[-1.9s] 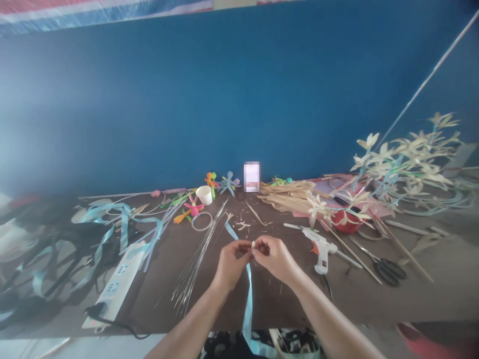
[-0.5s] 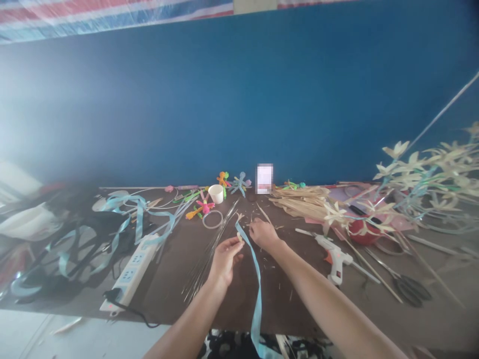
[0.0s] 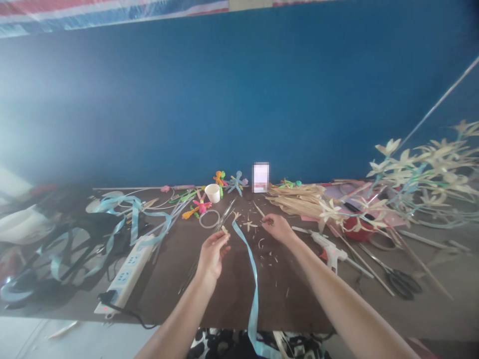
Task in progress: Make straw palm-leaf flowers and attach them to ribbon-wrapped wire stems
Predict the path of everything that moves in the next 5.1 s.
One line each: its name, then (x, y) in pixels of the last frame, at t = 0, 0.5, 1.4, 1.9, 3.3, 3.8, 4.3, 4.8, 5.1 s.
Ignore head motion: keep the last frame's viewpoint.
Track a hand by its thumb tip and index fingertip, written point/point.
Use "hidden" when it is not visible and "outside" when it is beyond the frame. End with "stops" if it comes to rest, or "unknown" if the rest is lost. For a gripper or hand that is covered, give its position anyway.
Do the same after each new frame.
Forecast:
small straw palm-leaf flower: (225, 231) (234, 235) (253, 238) (250, 236) (254, 238) stops
left hand: (228, 237)/(226, 233) (236, 241)/(235, 238) (256, 244)/(255, 245) (252, 242)/(253, 239) (257, 245)/(257, 242) (259, 246)/(260, 242) (257, 245)/(258, 243) stops
right hand: (265, 223)/(263, 221) (249, 229)/(250, 230) (262, 231)/(264, 238) (264, 237)/(260, 236) (266, 237)/(265, 243) (264, 241)/(262, 246) (263, 244)/(260, 245) stops

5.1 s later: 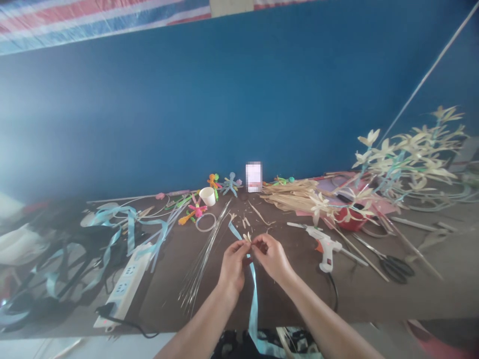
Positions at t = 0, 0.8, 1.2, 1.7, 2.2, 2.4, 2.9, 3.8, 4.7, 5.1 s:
white hot glue gun: (325, 244) (325, 244) (325, 244) (325, 244) (327, 241) (330, 243) (293, 243) (289, 243) stops
left hand: (249, 244)/(249, 245) (255, 247)/(259, 245) (257, 248)/(260, 245) (246, 238)/(248, 236) (256, 242)/(258, 238) (257, 242)/(260, 239) (258, 239)/(261, 238) (256, 241)/(259, 239) stops
right hand: (256, 247)/(254, 246) (257, 246)/(259, 252) (257, 247)/(261, 251) (298, 249)/(301, 260) (323, 251)/(335, 256) (328, 253)/(335, 258) (298, 261)/(304, 254) (296, 262)/(300, 255) stops

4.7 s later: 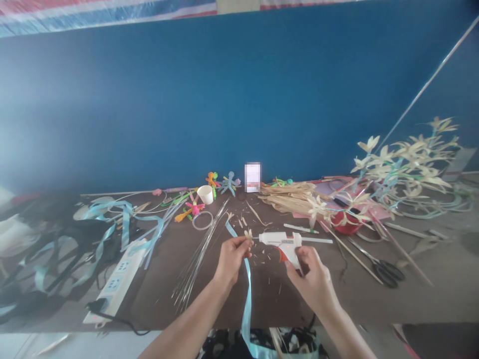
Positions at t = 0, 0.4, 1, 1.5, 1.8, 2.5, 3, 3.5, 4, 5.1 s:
small straw palm-leaf flower: (249, 235) (248, 236) (248, 237) (247, 237) (246, 236) (247, 239) (250, 239) (256, 239) (259, 243) (259, 243)
white hot glue gun: (284, 243) (283, 244) (285, 246) (284, 246) (284, 245) (315, 240) stops
left hand: (251, 241)/(254, 240) (251, 242)/(254, 241) (250, 242)/(253, 242) (250, 243)/(253, 242) (249, 242)/(253, 240) (249, 244)/(252, 243) (252, 244)/(255, 242) (258, 244)/(261, 244) (261, 248)/(265, 246) (261, 248)/(265, 251)
right hand: (291, 262)/(296, 256) (291, 263)/(295, 256) (292, 264)/(296, 256) (291, 264)/(296, 257) (291, 264)/(296, 257) (315, 248)/(322, 251) (315, 245)/(322, 247) (296, 248)/(291, 248) (270, 249)/(265, 249) (268, 248)/(262, 250)

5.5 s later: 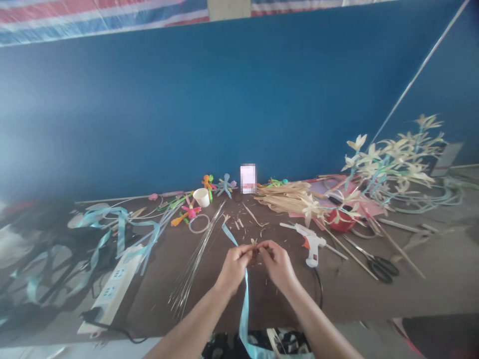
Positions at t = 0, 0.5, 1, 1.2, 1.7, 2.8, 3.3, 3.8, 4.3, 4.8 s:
small straw palm-leaf flower: (253, 243) (251, 246) (254, 247) (253, 247) (252, 246) (252, 258) (251, 259) (246, 250) (223, 242) (224, 241)
left hand: (254, 251)/(261, 246) (254, 252)/(262, 246) (256, 253)/(260, 248) (254, 251)/(259, 248) (253, 251)/(256, 247) (255, 261)/(258, 261) (256, 267)/(257, 270) (246, 258)/(247, 258) (224, 247)/(225, 245) (227, 245)/(228, 244)
right hand: (262, 249)/(258, 250) (259, 253)/(256, 251) (259, 254)/(258, 253) (258, 253)/(257, 253) (257, 251)/(255, 250) (256, 251)/(256, 257) (253, 256)/(255, 259) (260, 240)/(259, 246) (264, 247)/(262, 253) (244, 227)/(241, 224)

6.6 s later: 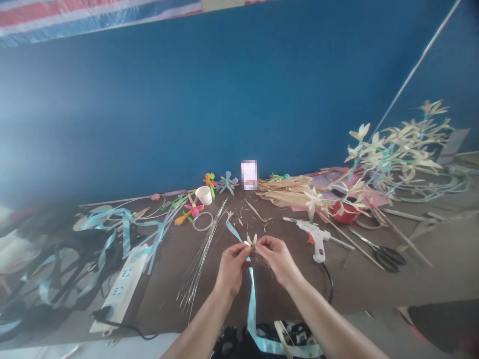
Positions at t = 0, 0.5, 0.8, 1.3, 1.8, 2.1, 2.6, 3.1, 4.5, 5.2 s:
left hand: (250, 249)/(251, 248) (251, 249)/(252, 247) (252, 250)/(253, 243) (251, 248)/(252, 247) (253, 251)/(254, 245) (255, 252)/(254, 243) (253, 249)/(252, 252) (256, 254)/(256, 255) (258, 247)/(260, 252) (255, 244)/(259, 245)
right hand: (257, 244)/(259, 251) (256, 247)/(255, 252) (256, 246)/(255, 250) (257, 250)/(254, 247) (259, 248)/(258, 250) (258, 248)/(258, 249) (257, 250)/(257, 250) (260, 248)/(261, 250) (285, 247)/(287, 244) (318, 244)/(318, 247)

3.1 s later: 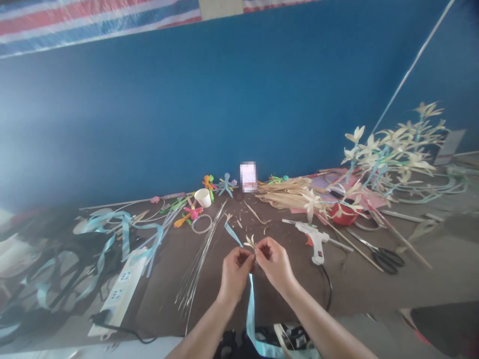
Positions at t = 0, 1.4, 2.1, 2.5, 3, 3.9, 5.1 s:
white hot glue gun: (316, 237) (316, 237) (316, 236) (290, 243) (286, 243) (285, 243) (312, 243)
left hand: (254, 256)/(254, 258) (256, 250)/(258, 254) (253, 246)/(257, 248) (251, 245)/(254, 246) (250, 246)/(251, 246) (248, 245)/(251, 247) (243, 246)/(245, 245)
right hand: (258, 250)/(259, 252) (282, 249)/(285, 246) (316, 246)/(317, 249) (298, 264)/(300, 252) (295, 263)/(296, 251) (295, 263)/(298, 251) (317, 259)/(317, 253)

